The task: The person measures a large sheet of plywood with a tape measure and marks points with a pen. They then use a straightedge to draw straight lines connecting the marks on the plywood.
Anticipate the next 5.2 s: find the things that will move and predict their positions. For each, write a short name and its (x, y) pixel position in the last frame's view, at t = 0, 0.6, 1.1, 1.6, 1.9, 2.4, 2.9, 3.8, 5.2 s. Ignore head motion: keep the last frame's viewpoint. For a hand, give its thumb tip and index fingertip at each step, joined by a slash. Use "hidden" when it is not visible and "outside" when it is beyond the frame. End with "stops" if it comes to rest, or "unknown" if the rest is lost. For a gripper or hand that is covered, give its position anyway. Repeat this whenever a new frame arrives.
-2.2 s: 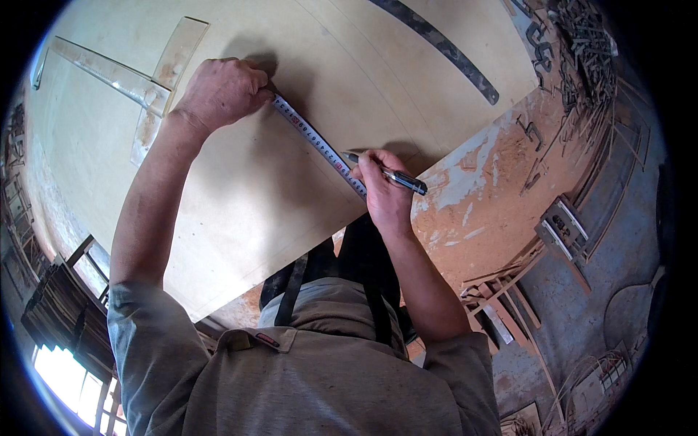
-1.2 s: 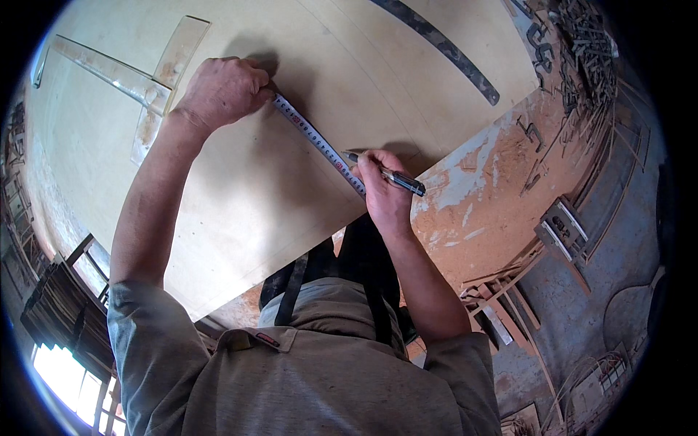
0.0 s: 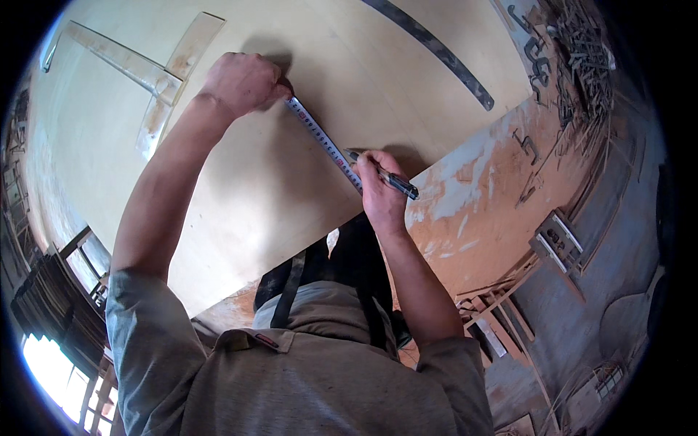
yellow tape measure: (321, 136) (321, 140) (321, 158) (315, 290) (263, 292) (179, 298) (172, 279) stops
black pen: (385, 175) (389, 169) (394, 192) (384, 264) (354, 275) (280, 304) (233, 313) (191, 282) (189, 286)
left hand: (282, 90)/(267, 89) (282, 88)/(266, 89) (271, 125)/(269, 126) (269, 300)/(270, 297) (229, 311)/(232, 305) (145, 289)/(150, 289) (141, 256)/(142, 258) (144, 251)/(144, 250) (144, 249)/(144, 249)
right hand: (361, 157)/(360, 157) (368, 153)/(362, 154) (376, 176)/(373, 168) (363, 253)/(360, 248) (339, 269)/(331, 265) (269, 292)/(262, 288) (223, 305)/(220, 298) (177, 279)/(181, 274) (179, 285)/(180, 276)

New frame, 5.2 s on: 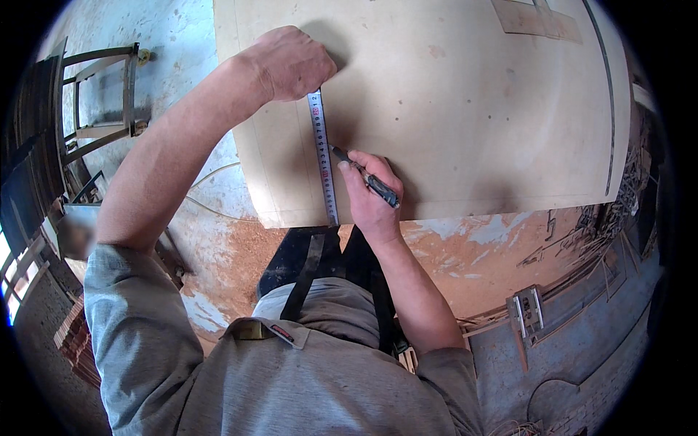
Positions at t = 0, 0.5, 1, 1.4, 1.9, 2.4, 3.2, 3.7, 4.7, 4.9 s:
yellow tape measure: (323, 150) (322, 150) (323, 150) (323, 150) (323, 150) (324, 151) (325, 151) (324, 152) (364, 230) (403, 242)
black pen: (366, 177) (366, 176) (365, 176) (366, 175) (366, 176) (365, 176) (367, 177) (366, 176) (473, 228) (463, 234)
left hand: (311, 74)/(305, 76) (311, 76)/(305, 75) (312, 76)/(305, 76) (313, 77)/(305, 75) (314, 77)/(306, 74) (315, 78)/(306, 75) (314, 79)/(307, 76) (313, 80)/(306, 77) (340, 267)/(345, 267) (374, 268)/(378, 267)
right hand: (346, 166)/(354, 154) (345, 166)/(353, 155) (344, 166)/(352, 155) (344, 166)/(352, 155) (345, 167)/(354, 155) (344, 167)/(353, 155) (346, 167)/(354, 157) (347, 167)/(355, 156) (456, 221)/(449, 211) (445, 233)/(438, 219)

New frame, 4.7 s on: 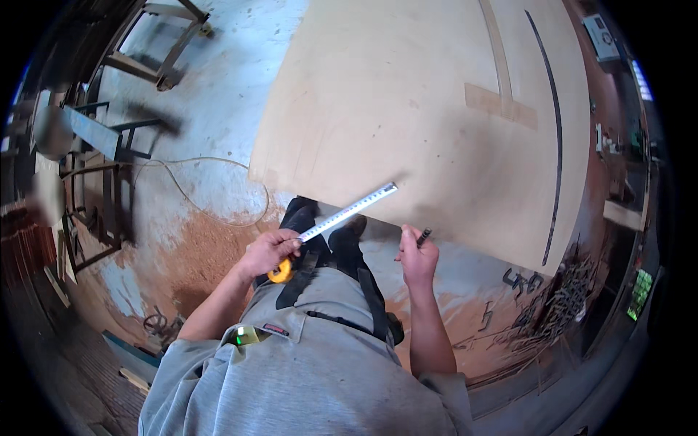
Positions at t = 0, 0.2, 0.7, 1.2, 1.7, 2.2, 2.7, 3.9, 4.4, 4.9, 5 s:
yellow tape measure: (333, 220) (361, 237) (352, 233) (340, 210) (366, 212) (368, 212) (364, 219) (329, 180) (325, 176) stops
black pen: (419, 242) (411, 241) (406, 215) (386, 181) (406, 176) (414, 172) (400, 172) (355, 110) (370, 97) (343, 106) (345, 106)
left hand: (303, 243)/(306, 247) (331, 253)/(333, 255) (328, 248)/(331, 251) (319, 234)/(323, 239) (351, 237)/(355, 242) (354, 236)/(359, 240) (354, 243)/(358, 247) (319, 215)/(324, 221) stops
right hand: (407, 231)/(402, 226) (396, 234)/(393, 226) (389, 210)/(390, 220) (370, 179)/(373, 187) (390, 175)/(394, 183) (398, 171)/(397, 177) (385, 175)/(391, 182) (346, 120)/(361, 131) (359, 81)/(355, 100) (326, 108)/(326, 116) (328, 106)/(328, 113)

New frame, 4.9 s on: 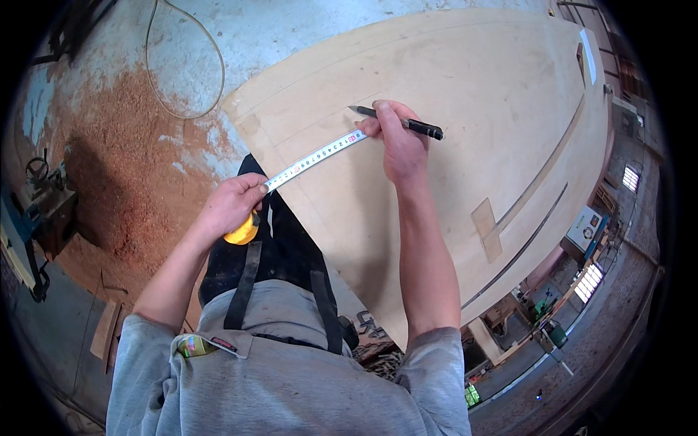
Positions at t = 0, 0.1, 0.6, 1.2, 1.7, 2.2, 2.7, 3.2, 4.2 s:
black pen: (398, 121) (399, 121) (397, 122) (398, 124) (395, 124) (394, 123) (390, 127) (391, 125) (378, 135)
right hand: (381, 105)/(370, 109) (385, 105)/(374, 107) (386, 105)/(375, 106) (378, 108)/(370, 111) (376, 109)/(369, 114) (372, 110)/(366, 117) (364, 117)/(362, 123) (364, 116)/(362, 122) (343, 139)/(348, 139)

